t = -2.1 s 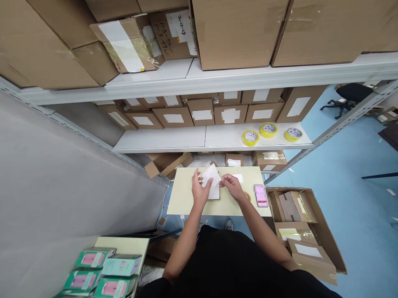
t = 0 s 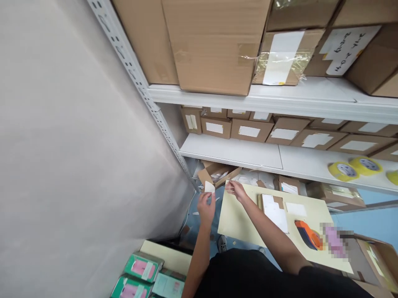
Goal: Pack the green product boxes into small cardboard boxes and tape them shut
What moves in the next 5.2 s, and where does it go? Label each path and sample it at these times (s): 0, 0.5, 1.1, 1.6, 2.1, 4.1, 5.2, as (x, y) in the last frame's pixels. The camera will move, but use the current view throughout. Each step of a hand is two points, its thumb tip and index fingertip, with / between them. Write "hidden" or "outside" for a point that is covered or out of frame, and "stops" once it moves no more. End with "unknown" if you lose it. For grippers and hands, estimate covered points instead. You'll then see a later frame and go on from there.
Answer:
small cardboard parcel: (273, 213) (273, 213) (273, 213) (273, 213) (273, 213) (251, 197) (397, 260)
white shipping label: (210, 189) (275, 196) (281, 200) (276, 201) (274, 200) hidden hidden
left hand: (214, 193)/(214, 194) (270, 200)/(265, 197) (275, 205)/(274, 204) (273, 207)/(273, 204) (272, 207)/(272, 205) (264, 214)/(257, 196) outside
right hand: (229, 179)/(229, 184) (281, 203)/(279, 204) (285, 209)/(286, 213) (281, 208)/(283, 211) (281, 209)/(280, 211) (268, 213)/(268, 206) outside

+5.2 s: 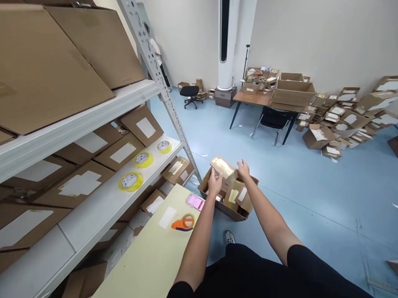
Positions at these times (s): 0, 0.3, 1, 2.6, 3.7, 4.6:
orange and blue tape dispenser: (183, 223) (183, 223) (183, 223) (177, 226) outside (88, 268)
left hand: (221, 174)/(213, 169) (211, 176)/(206, 172) (147, 228)/(140, 219) (159, 289)/(159, 277) outside outside/(49, 293)
right hand: (238, 162)/(241, 160) (230, 158)/(230, 154) (166, 207)/(166, 196) (177, 234)/(177, 230) outside (107, 271)/(112, 259)

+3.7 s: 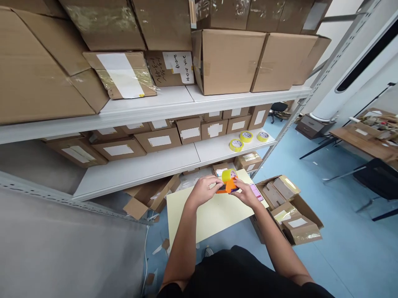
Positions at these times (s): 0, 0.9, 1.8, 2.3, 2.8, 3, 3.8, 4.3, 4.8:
orange and blue tape dispenser: (228, 182) (229, 166) (215, 150) (217, 149) stops
left hand: (223, 184)/(226, 186) (227, 157)/(231, 158) (219, 163)/(210, 153) (214, 179)/(209, 173) (179, 246)/(172, 225) outside/(143, 288) outside outside outside
right hand: (229, 193)/(229, 188) (233, 173)/(232, 170) (221, 152)/(219, 148) (218, 157)/(215, 150) (208, 197)/(202, 190) (197, 228)/(188, 219) outside outside outside

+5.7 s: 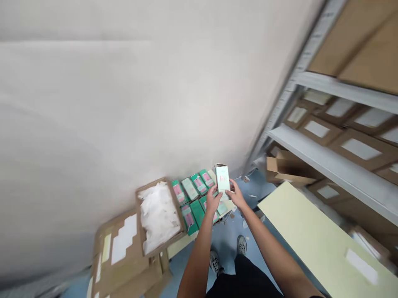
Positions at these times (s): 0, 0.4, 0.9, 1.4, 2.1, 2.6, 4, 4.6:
green product box: (223, 180) (285, 188) (341, 217) (333, 217) (326, 225) stops
left hand: (222, 192)/(218, 184) (280, 199)/(276, 189) (331, 227)/(328, 212) (324, 216)/(332, 206) (329, 217)/(330, 208) (323, 224)/(327, 222) unknown
right hand: (225, 191)/(228, 180) (284, 202)/(287, 191) (346, 221)/(344, 221) (323, 222)/(329, 217) (322, 233)/(327, 229) (323, 234)/(325, 229) (334, 236)/(330, 231) (330, 224)/(339, 227)

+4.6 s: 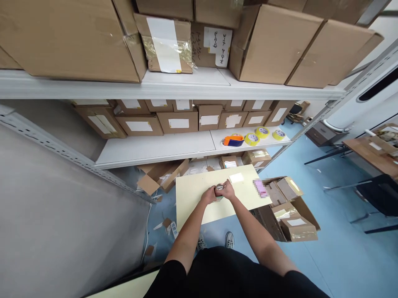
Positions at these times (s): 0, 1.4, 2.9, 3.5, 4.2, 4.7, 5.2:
green product box: (219, 192) (233, 198) (233, 198) (221, 193) stops
pink tumbler: (219, 190) (242, 173) (236, 168) (225, 177) (220, 185) (220, 192) hidden
left hand: (218, 199)/(217, 187) (249, 167)/(223, 144) (241, 165)/(229, 146) (226, 175)/(219, 162) (222, 188)/(218, 178) (219, 193)/(218, 189) (218, 194)/(216, 185)
right hand: (218, 190)/(222, 185) (244, 187)/(245, 158) (235, 185)/(241, 159) (222, 194)/(224, 187) (225, 192)/(226, 195) (224, 190)/(225, 194) (223, 198)/(221, 192)

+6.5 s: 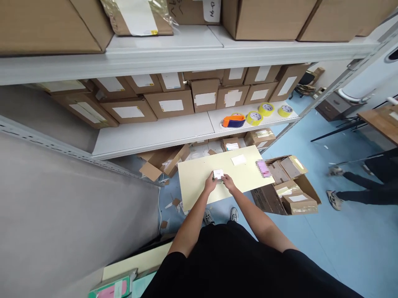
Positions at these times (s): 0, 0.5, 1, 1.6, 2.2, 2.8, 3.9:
orange and blue tape dispenser: (234, 121) (234, 121) (234, 121) (234, 121) (226, 126) (234, 134) (245, 155)
green product box: (218, 175) (187, 169) (185, 168) (185, 168) (185, 168) (185, 168) hidden
left hand: (218, 178)/(214, 171) (186, 168)/(182, 165) (199, 169)/(195, 164) (223, 154)/(219, 145) (202, 169)/(198, 162) (190, 172)/(189, 166) (221, 151)/(223, 155)
right hand: (221, 177)/(220, 176) (189, 170)/(188, 168) (219, 176)/(218, 167) (242, 130)/(239, 120) (228, 131)/(227, 124) (233, 141)/(234, 136) (251, 164)/(249, 157)

